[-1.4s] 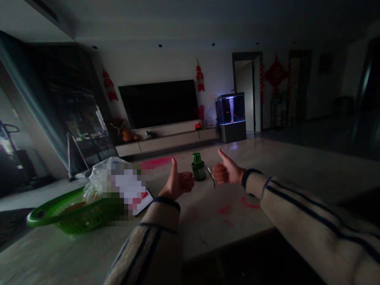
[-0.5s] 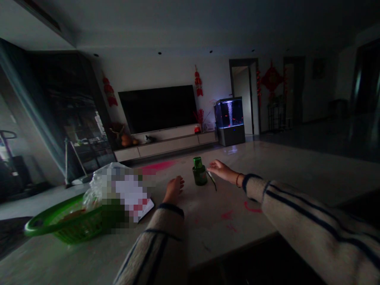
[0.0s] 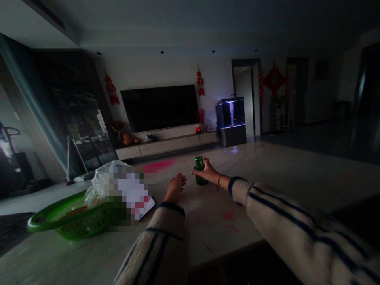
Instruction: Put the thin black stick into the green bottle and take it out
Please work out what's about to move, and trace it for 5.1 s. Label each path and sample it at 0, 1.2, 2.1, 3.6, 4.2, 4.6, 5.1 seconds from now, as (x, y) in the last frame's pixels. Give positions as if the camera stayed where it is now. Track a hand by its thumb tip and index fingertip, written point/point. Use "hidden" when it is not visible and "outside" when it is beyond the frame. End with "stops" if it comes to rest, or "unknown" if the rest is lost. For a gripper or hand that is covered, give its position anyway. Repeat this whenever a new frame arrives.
green bottle: (201, 172) (201, 164) (194, 170) (198, 175) stops
left hand: (181, 174)/(185, 177) (198, 180)/(192, 175) (203, 179)/(196, 171) (202, 186)/(195, 176) stops
right hand: (192, 174)/(202, 158) (193, 168)/(195, 164) (190, 172)/(189, 172) (199, 159)/(201, 164) (199, 161)/(199, 163) (200, 164)/(196, 162) (197, 163)/(197, 159)

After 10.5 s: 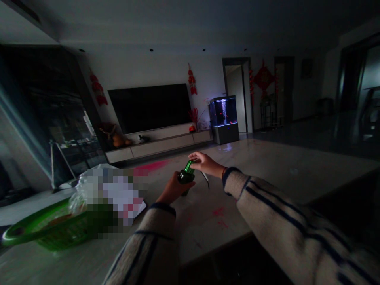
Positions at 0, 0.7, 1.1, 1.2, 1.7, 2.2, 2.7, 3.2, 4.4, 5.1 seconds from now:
right hand: (191, 167)/(189, 159) (189, 166)/(190, 158) (191, 166)/(189, 156) (190, 164)/(190, 155) (190, 164)/(190, 158) (190, 163)/(190, 161) (191, 158)/(191, 161) (190, 161)/(192, 163) (190, 165)/(191, 163) (191, 166)/(192, 164)

